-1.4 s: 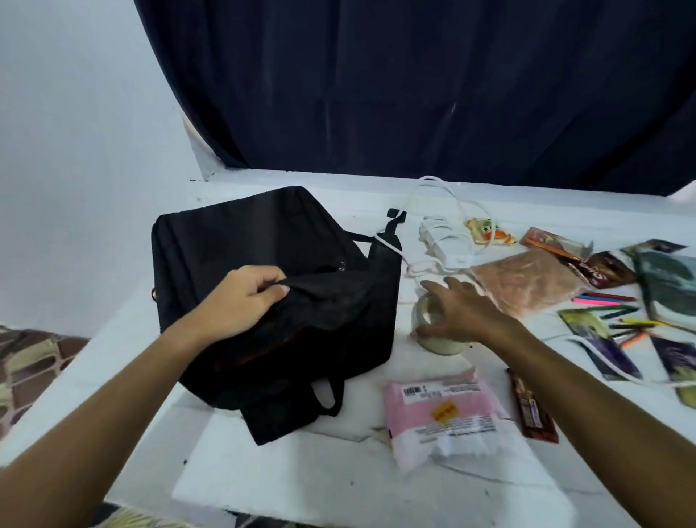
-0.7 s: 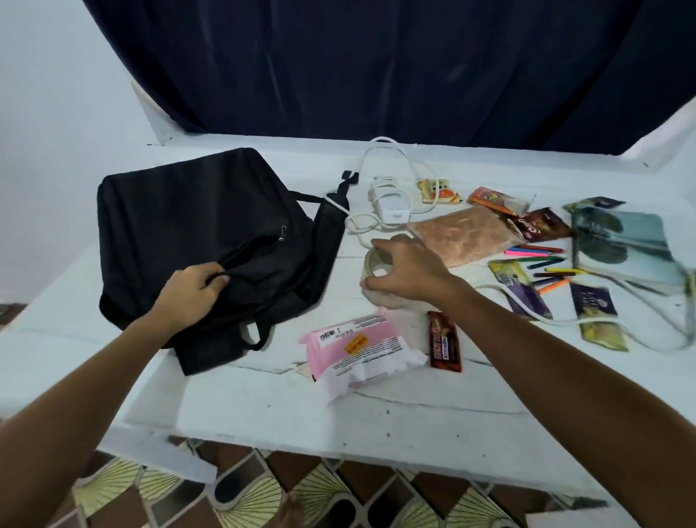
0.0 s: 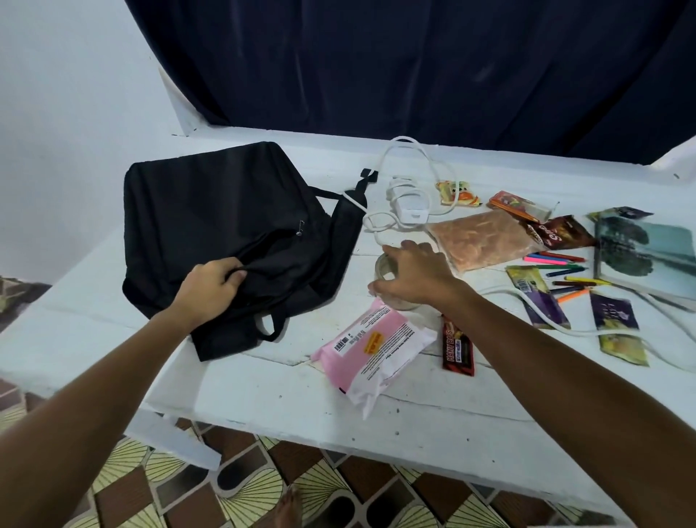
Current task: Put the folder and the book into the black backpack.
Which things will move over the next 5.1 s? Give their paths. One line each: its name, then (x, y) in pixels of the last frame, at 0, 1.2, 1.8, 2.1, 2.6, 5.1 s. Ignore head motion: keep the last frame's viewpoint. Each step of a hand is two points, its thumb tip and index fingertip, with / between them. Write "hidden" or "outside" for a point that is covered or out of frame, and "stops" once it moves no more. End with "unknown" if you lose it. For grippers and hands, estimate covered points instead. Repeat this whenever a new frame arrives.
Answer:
black backpack: (231, 240) (235, 240) (241, 246) (280, 255) (316, 252) (312, 238)
left hand: (241, 272)/(243, 279) (172, 228)/(172, 216) (174, 212)/(148, 203) (230, 203)/(211, 191) (266, 203)/(245, 192) (311, 183)/(309, 177)
right hand: (369, 284)/(383, 246) (308, 212)/(314, 205) (299, 198)/(302, 198) (353, 203)/(360, 204) (387, 208)/(396, 209) (619, 288)/(624, 291)

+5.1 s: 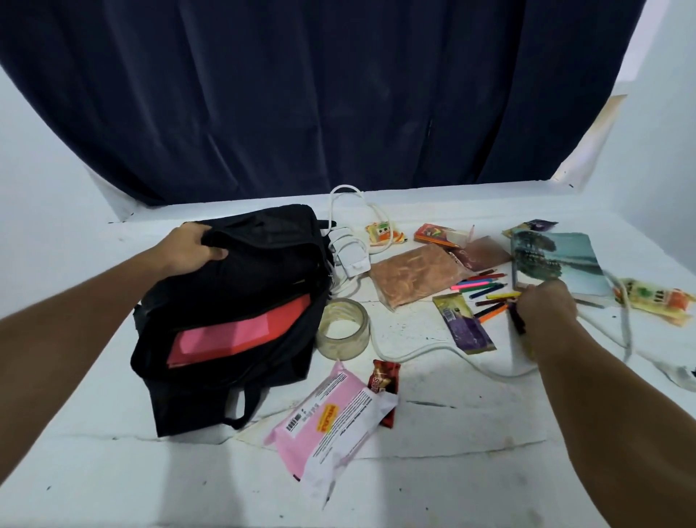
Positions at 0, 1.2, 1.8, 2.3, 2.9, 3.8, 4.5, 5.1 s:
black backpack: (234, 305) (229, 330) (206, 308) (179, 300) (178, 298) (193, 307) (178, 305) (169, 282)
roll of clear tape: (343, 329) (343, 329) (343, 329) (343, 329) (343, 329) (317, 282) (194, 287) hidden
book with teal landscape cover: (559, 262) (288, 216) (249, 285) (266, 283) (257, 279) (271, 277) stops
left hand: (224, 253)/(223, 247) (212, 249)/(225, 248) (211, 200)/(202, 203) (204, 197)/(198, 203) (203, 203)/(199, 209) (199, 218)/(201, 220) (201, 205)/(195, 211) (203, 207)/(197, 214)
right hand: (529, 298)/(537, 300) (359, 246)/(339, 222) (282, 295)/(272, 285) (257, 266)/(275, 261) (240, 273)/(252, 288) (307, 289)/(310, 281) (205, 287)/(200, 281) unknown

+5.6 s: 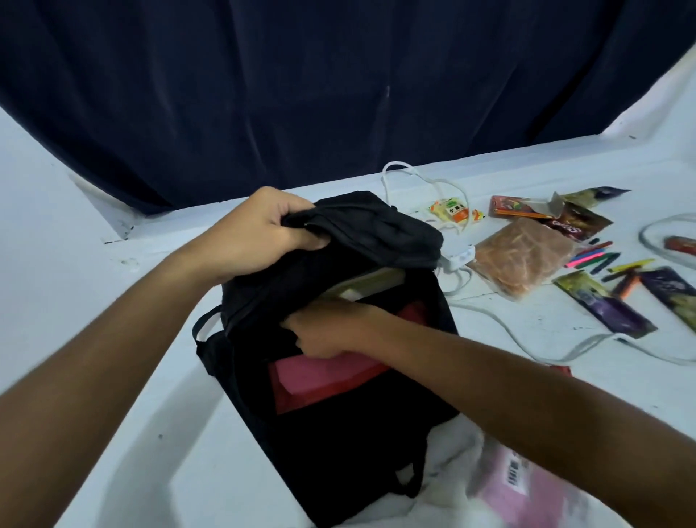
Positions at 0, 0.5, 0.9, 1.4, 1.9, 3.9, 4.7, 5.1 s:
black backpack: (332, 359) (352, 350) (360, 350) (352, 346) (342, 342) (302, 297) (309, 300) (318, 315)
pink wet wipes pack: (527, 484) (527, 484) (531, 481) (434, 423) (341, 294) hidden hidden hidden
left hand: (325, 241)/(331, 243) (337, 290)/(347, 280) (340, 299)/(340, 292) (323, 268)/(324, 266) (292, 163)/(326, 166) (298, 135)/(332, 141) (303, 136)/(334, 141) (298, 168)/(329, 169)
right hand: (300, 339)/(285, 329) (535, 432)/(475, 425) (559, 461)/(488, 444) (472, 472)/(417, 388) (324, 285)/(334, 247) unknown

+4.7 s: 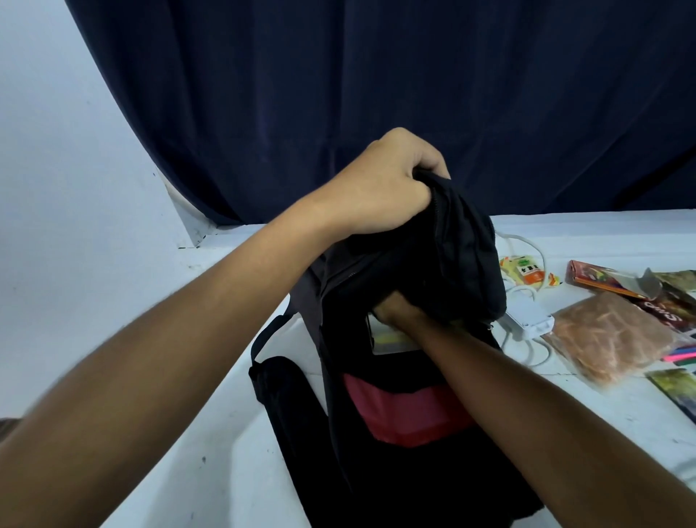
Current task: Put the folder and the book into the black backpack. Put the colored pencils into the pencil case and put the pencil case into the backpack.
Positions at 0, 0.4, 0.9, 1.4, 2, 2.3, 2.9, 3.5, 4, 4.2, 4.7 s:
black backpack: (391, 365) (400, 385) (413, 417) (397, 401) (352, 399) (350, 391) (419, 362) stops
red colored pencil box: (609, 280) (609, 280) (609, 280) (609, 280) (609, 280) (609, 280) (609, 280) (612, 278) outside outside (686, 387)
left hand: (413, 196)/(446, 206) (403, 227)/(437, 233) (423, 456)/(434, 401) (307, 338)/(291, 304) (254, 352)/(242, 316) (275, 361)/(272, 317) (640, 338)/(608, 305) (678, 327)/(665, 306) outside outside outside/(681, 339)
right hand: (370, 295)/(370, 283) (340, 366)/(347, 354) (462, 273)/(453, 275) (455, 320)/(480, 299) (408, 325)/(431, 299) (412, 327)/(437, 299) outside (651, 283)/(663, 288) outside outside outside

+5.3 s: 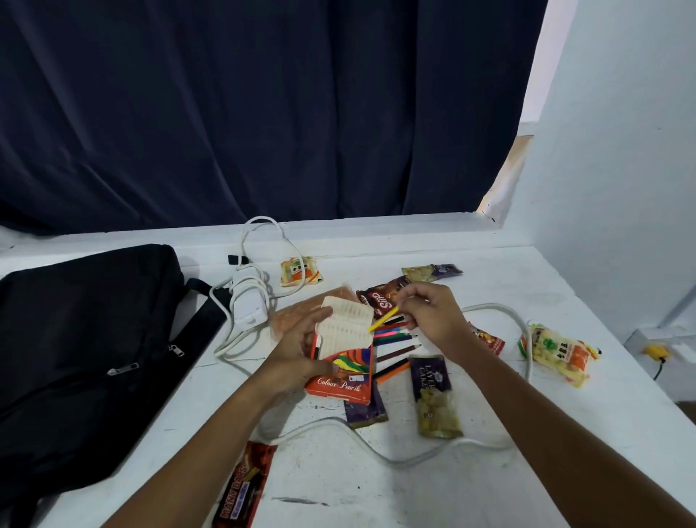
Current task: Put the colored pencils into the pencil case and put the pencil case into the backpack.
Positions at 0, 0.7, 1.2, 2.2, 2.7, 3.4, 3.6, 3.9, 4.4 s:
red colored pencil box: (341, 356) (352, 338) (349, 341) (328, 339) (333, 345) (331, 347) (331, 346) (324, 340) (320, 330)
brown pencil: (397, 353) (397, 353) (397, 353) (384, 341) (350, 323) (347, 327) (347, 326) (350, 327) (343, 327)
left hand: (338, 374)/(335, 314) (349, 353)/(343, 292) (348, 354)/(340, 295) (329, 353)/(320, 298) (334, 353)/(332, 297) (331, 356)/(330, 300) (330, 354)/(330, 299) (321, 341)/(323, 291) (316, 333)/(314, 288)
right hand: (400, 302)/(395, 305) (373, 309)/(382, 281) (369, 325)/(371, 296) (399, 328)/(394, 334) (355, 313)/(347, 316) (365, 337)/(349, 325) (364, 330)/(350, 323) (360, 327)/(345, 325) (364, 311)/(333, 294)

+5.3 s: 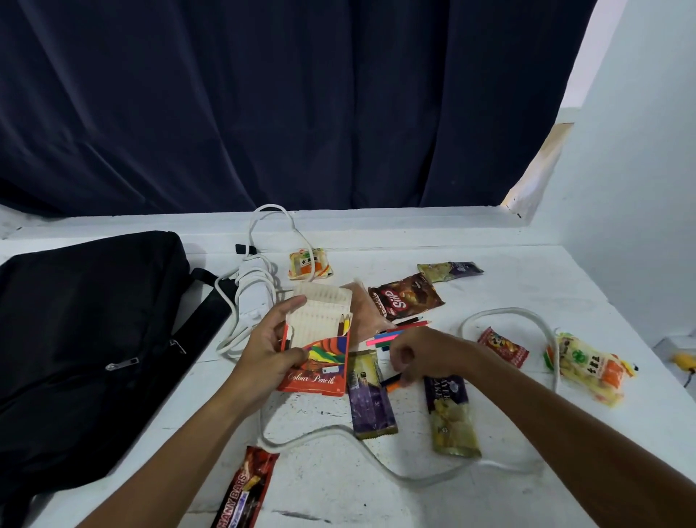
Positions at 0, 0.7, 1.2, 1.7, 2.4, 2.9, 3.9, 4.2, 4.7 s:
red colored pencil box: (316, 348) (332, 363) (330, 361) (330, 363) (332, 346) (331, 348) (337, 365) (331, 359) (321, 355)
yellow pencil: (346, 327) (361, 343) hidden hidden (361, 323) (359, 326) hidden hidden (350, 331)
brown pencil: (340, 329) (355, 343) hidden hidden (355, 323) (354, 326) hidden hidden (346, 332)
black pencil: (391, 380) (342, 340) (344, 340) (340, 343) (350, 321) (348, 325) hidden hidden (335, 332)
orange pencil: (394, 388) (394, 388) (394, 388) (394, 388) (394, 388) (394, 388) (344, 340) (342, 337) (339, 331)
left hand: (312, 353)/(311, 301) (326, 369)/(329, 314) (327, 363)/(329, 308) (321, 328)/(328, 303) (319, 332)/(323, 298) (315, 337)/(320, 302) (324, 348)/(334, 314) (320, 343)/(327, 307) (309, 345)/(315, 313)
right hand: (401, 386)/(400, 374) (354, 331)/(344, 328) (356, 341)/(348, 330) (352, 341)/(345, 332) (359, 296)/(363, 269) (349, 314)/(350, 305) (358, 335)/(345, 330) (353, 351)/(334, 337) (402, 313)/(389, 314)

